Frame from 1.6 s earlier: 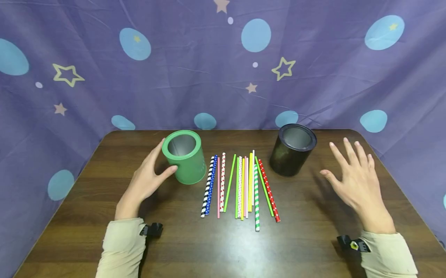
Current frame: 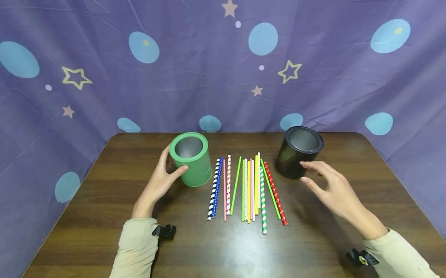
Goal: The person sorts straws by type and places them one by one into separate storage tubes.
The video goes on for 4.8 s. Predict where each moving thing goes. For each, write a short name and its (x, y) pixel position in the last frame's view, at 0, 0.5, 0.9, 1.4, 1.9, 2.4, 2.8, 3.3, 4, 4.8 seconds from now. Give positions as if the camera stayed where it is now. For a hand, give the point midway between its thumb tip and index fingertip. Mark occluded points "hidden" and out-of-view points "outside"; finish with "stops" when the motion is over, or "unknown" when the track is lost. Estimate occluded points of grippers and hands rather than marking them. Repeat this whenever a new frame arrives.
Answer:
red straw with white stars: (275, 193) (275, 193) (275, 192) (277, 193) (279, 193) (277, 185) (271, 175) (257, 164) (230, 143) (216, 127)
right hand: (296, 172) (276, 183) (270, 185) (269, 185) (272, 185) (271, 178) (266, 169) (252, 158) (227, 138) (211, 128)

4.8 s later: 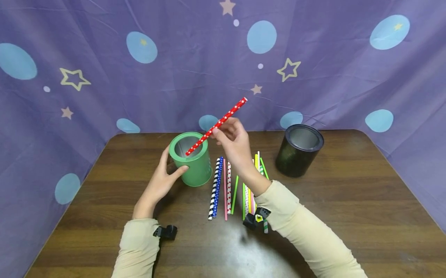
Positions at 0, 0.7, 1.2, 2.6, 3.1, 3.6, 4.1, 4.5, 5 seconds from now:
red straw with white stars: (216, 127) (200, 148) stops
green and white striped straw: (266, 228) (266, 228) (266, 228) (266, 228) (265, 200) (266, 199) (269, 197) (267, 192) (261, 181)
right hand: (211, 128) (203, 141) (220, 148) (257, 180) (256, 182) (256, 179) (257, 177) (257, 172) (256, 159)

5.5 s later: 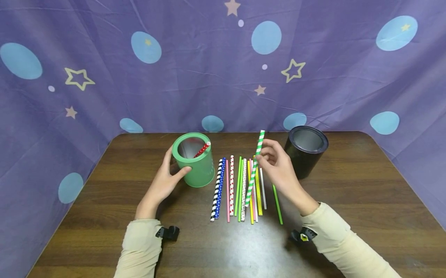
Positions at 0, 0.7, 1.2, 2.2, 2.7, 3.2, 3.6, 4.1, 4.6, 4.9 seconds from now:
green and white striped straw: (254, 168) (240, 146) (227, 135) (210, 149) (203, 150) stops
right hand: (253, 150) (246, 132) (237, 127) (210, 147) (216, 148) (233, 157) (243, 164) (251, 174) (249, 178) (248, 178)

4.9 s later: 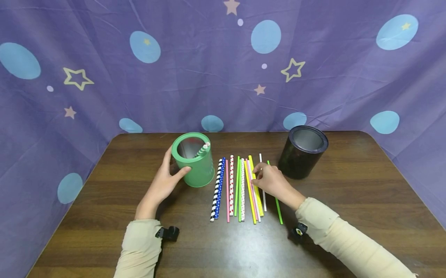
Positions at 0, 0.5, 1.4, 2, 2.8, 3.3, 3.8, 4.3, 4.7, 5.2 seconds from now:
thick yellow straw: (256, 185) (257, 185) (254, 174) (244, 155) (233, 136) (225, 140) (215, 146) (200, 150) stops
right hand: (248, 178) (248, 176) (248, 167) (239, 152) (228, 136) (219, 141) (209, 146) (207, 147) (214, 151) (226, 160)

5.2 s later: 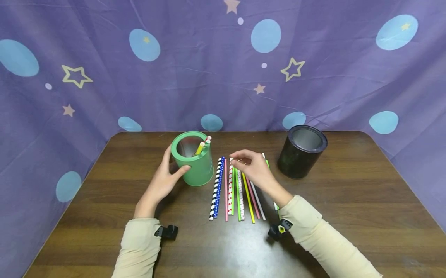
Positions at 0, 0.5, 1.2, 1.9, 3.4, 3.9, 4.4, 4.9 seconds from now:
white straw with small dots: (240, 191) (240, 191) (239, 189) (242, 189) (236, 163) (234, 148) (232, 137) (218, 142)
right hand: (226, 159) (234, 167) (233, 177) (233, 176) (233, 151) (235, 139) (234, 133) (218, 141)

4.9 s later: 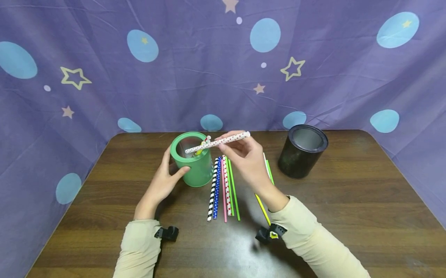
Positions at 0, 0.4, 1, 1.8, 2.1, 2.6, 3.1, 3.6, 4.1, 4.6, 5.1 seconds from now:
white straw with small dots: (217, 143) (211, 146) (199, 150) stops
white straw with red hearts: (227, 185) (227, 185) (227, 185) (227, 185) (227, 185) (227, 185) (225, 186) (226, 187) (229, 187) (229, 185) (231, 177)
right hand: (217, 142) (207, 145) (210, 147) (216, 159) (218, 164) (221, 169) (220, 173) (218, 173) (219, 173) (220, 171) (225, 162)

